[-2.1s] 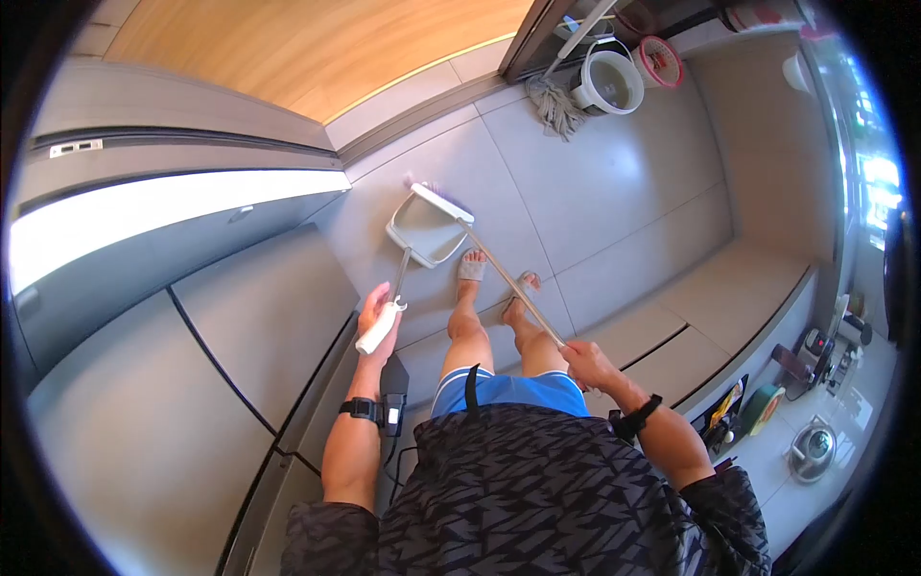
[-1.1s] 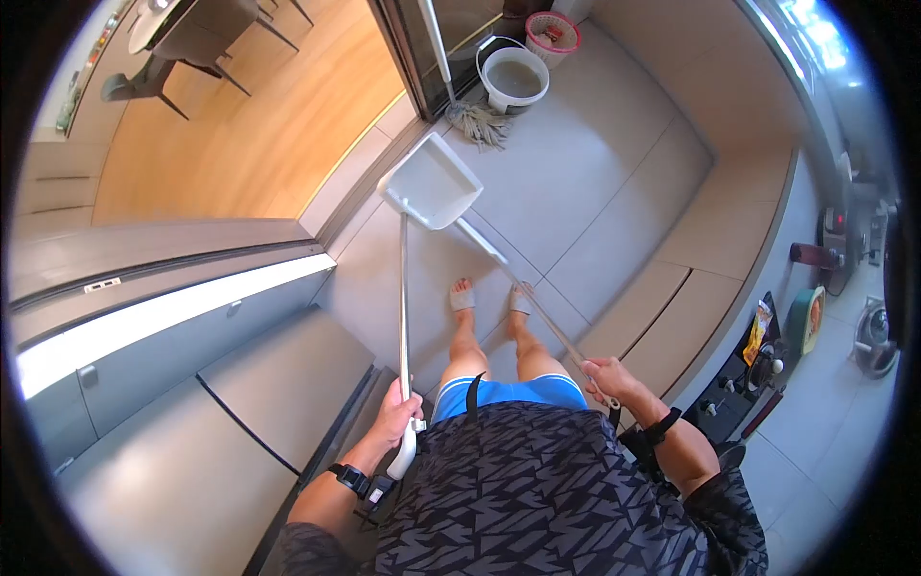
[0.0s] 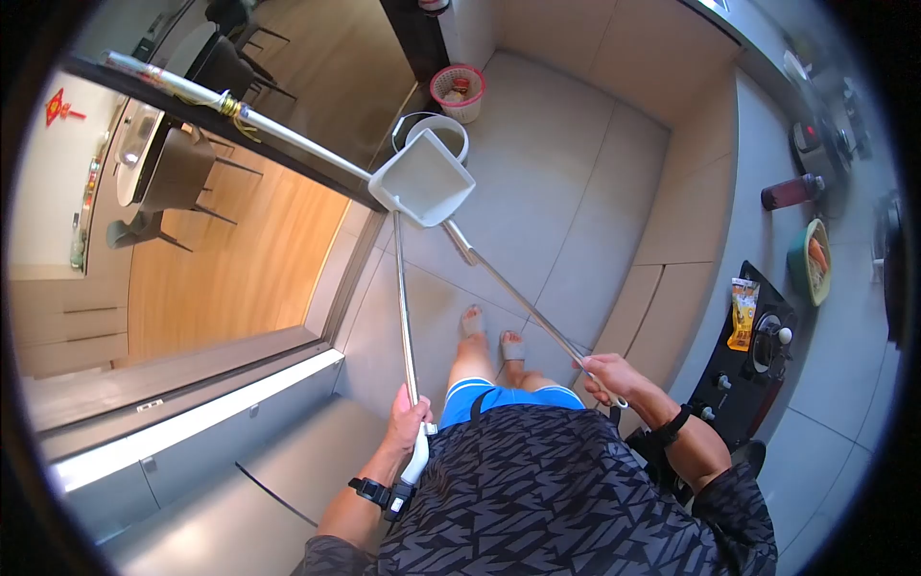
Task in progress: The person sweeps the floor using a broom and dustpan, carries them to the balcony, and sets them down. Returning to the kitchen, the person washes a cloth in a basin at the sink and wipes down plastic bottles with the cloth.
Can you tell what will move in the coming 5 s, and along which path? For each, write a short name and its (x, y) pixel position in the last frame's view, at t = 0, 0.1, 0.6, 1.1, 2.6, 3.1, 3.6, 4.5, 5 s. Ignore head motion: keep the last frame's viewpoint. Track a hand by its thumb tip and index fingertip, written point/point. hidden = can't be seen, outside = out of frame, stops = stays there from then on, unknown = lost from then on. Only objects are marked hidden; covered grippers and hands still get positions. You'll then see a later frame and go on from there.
white long-handled dustpan: (423, 180) (425, 163) (444, 84) (459, 27) (482, 24) (484, 29) (480, 25) (480, 30) (486, 75)
white broom with metal handle: (458, 239) (462, 225) (468, 136) (556, 87) (589, 72) (594, 68) (594, 71) stops
left hand: (429, 400)/(421, 394) (428, 384)/(419, 379) (424, 276)/(419, 271) (467, 182)/(457, 170) (494, 156)/(478, 135) (493, 158)/(476, 137) (492, 159)/(476, 139) (493, 164)/(475, 144) (546, 207)/(533, 207)
right hand: (585, 360)/(575, 368) (587, 348)/(576, 358) (591, 264)/(578, 276) (659, 199)/(655, 211) (696, 163)/(689, 173) (696, 162)/(698, 171) (696, 165)/(698, 175) (696, 164)/(693, 174) (682, 146)/(680, 157)

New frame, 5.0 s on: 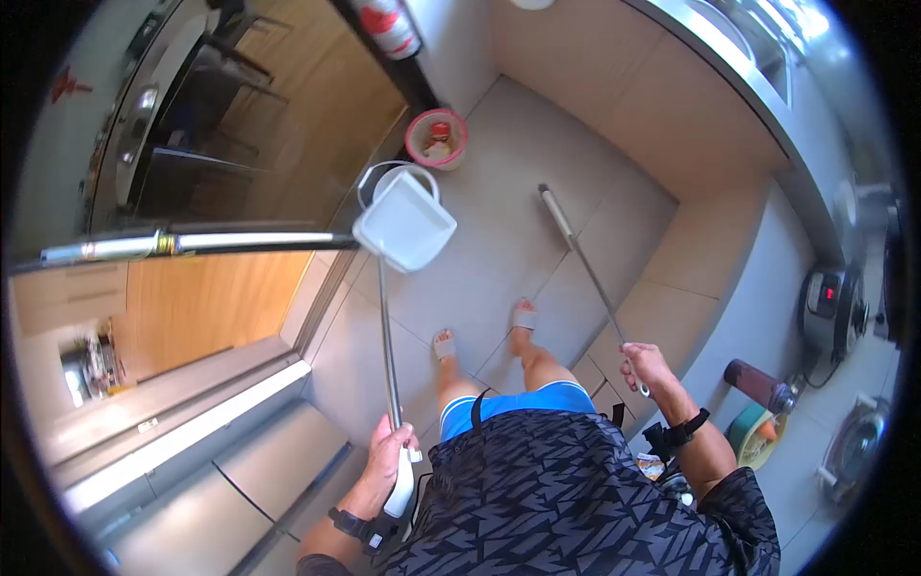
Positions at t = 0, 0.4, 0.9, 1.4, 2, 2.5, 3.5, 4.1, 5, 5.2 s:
white long-handled dustpan: (404, 225) (381, 393) (406, 469) (413, 472) (387, 469) (340, 457) (211, 302) (206, 222) (234, 83) (251, 38)
white broom with metal handle: (557, 216) (523, 245) (414, 347) (372, 382) (347, 360) (304, 349) (197, 306) (169, 243) (241, 101) (257, 56)
left hand: (410, 427)/(405, 414) (397, 456)/(399, 464) (403, 519)/(405, 523) (409, 532)/(412, 536) (384, 525)/(387, 531) (327, 515)/(329, 521) (181, 338)/(183, 342) (171, 272)/(173, 274) (170, 97)/(172, 100) (188, 47)/(187, 49)
right hand: (626, 347)/(621, 353) (582, 359)/(581, 363) (444, 459)/(454, 465) (365, 480)/(384, 482) (318, 450)/(336, 449) (249, 385)/(261, 387) (144, 353)/(151, 361) (110, 288)/(112, 296) (181, 116)/(184, 122) (199, 57)/(203, 63)

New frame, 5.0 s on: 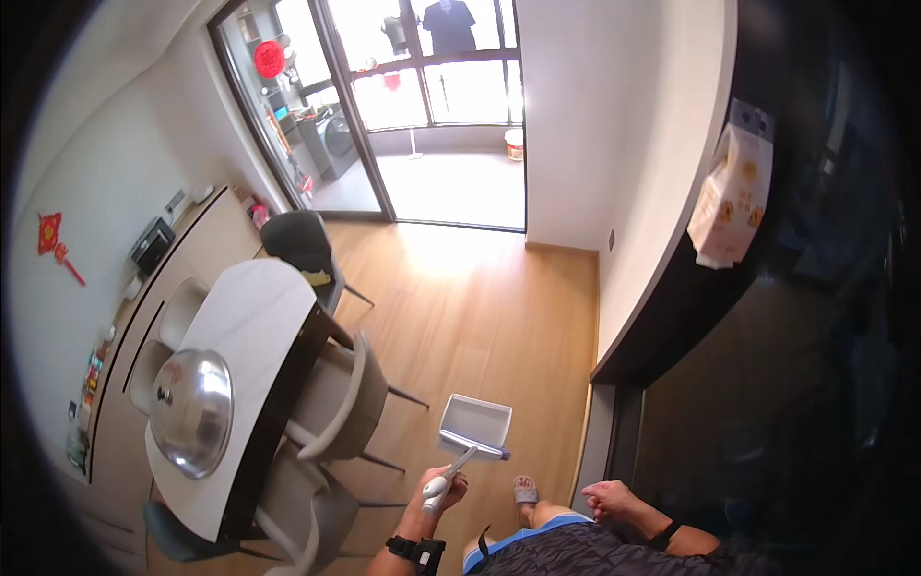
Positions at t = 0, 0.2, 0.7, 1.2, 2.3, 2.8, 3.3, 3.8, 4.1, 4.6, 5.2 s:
white long-handled dustpan: (475, 426) (473, 377) (444, 286) (419, 226) (409, 173) (385, 176) (361, 195) stops
white broom with metal handle: (473, 445) (472, 395) (442, 299) (417, 235) (406, 178) (384, 179) (359, 198) stops
left hand: (448, 468)/(454, 472) (444, 382)/(446, 385) (411, 230)/(412, 232) (399, 156)/(401, 157) (389, 115)/(389, 115) (368, 124)/(368, 123) (339, 143)/(339, 143) (337, 151)/(340, 152) (361, 138)/(361, 142) (372, 136)/(372, 140) (379, 136)/(378, 140)
right hand: (588, 489)/(583, 495) (578, 409)/(575, 416) (592, 363)/(589, 367) (533, 215)/(531, 217) (466, 133)/(468, 135) (456, 105)/(457, 107) (429, 110)/(430, 111) (381, 82)/(380, 83) (363, 59)/(361, 58) (380, 46)/(377, 45) (389, 47)/(388, 45)

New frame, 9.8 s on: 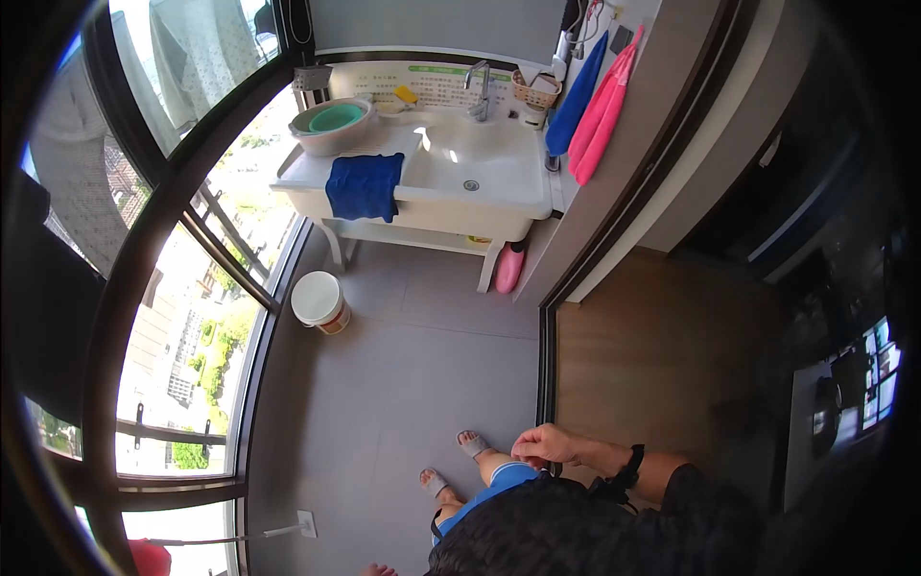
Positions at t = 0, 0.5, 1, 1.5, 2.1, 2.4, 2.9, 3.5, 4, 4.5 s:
left hand: (390, 561)/(395, 556) (407, 439)/(403, 437) (549, 348)/(543, 353) (644, 273)/(640, 276) (713, 251)/(707, 258) (723, 245)/(722, 248) (766, 221)/(763, 223) (768, 221)/(766, 224) (769, 207)/(767, 210) (763, 190)/(762, 193)
right hand: (514, 451)/(513, 458) (627, 401)/(621, 409) (715, 356)/(710, 362) (756, 320)/(751, 322) (791, 283)/(788, 284) (800, 262)/(797, 264) (804, 262)/(803, 263) (807, 222)/(806, 224) (798, 211)/(798, 212) (782, 177)/(782, 179)

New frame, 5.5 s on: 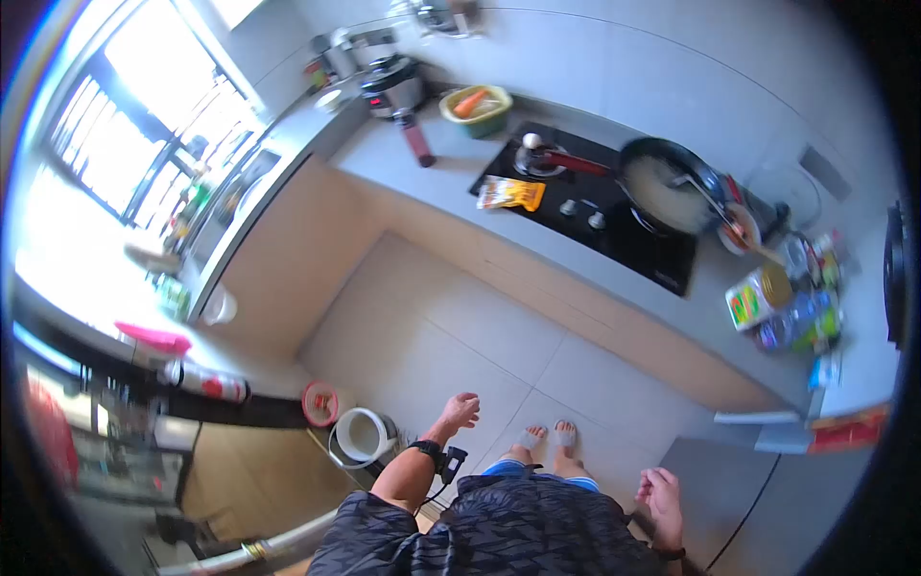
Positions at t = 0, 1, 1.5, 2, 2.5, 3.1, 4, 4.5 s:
small dark gray dishcloth: hidden hidden (255, 208) (255, 208) (255, 208) (255, 210) (232, 190) hidden
left hand: (475, 401)/(476, 397) (337, 382)/(341, 382) (289, 298)/(294, 301) (225, 226)/(229, 227) (212, 195)/(216, 197) (219, 213)/(224, 216) (231, 191)/(232, 193) (232, 184)/(237, 187)
right hand: (650, 469)/(644, 473) (459, 302)/(459, 308) (383, 228)/(385, 233) (290, 170)/(294, 173) (239, 178)/(242, 181) (258, 205)/(259, 207) (234, 183)/(235, 188) (237, 182)/(234, 194)

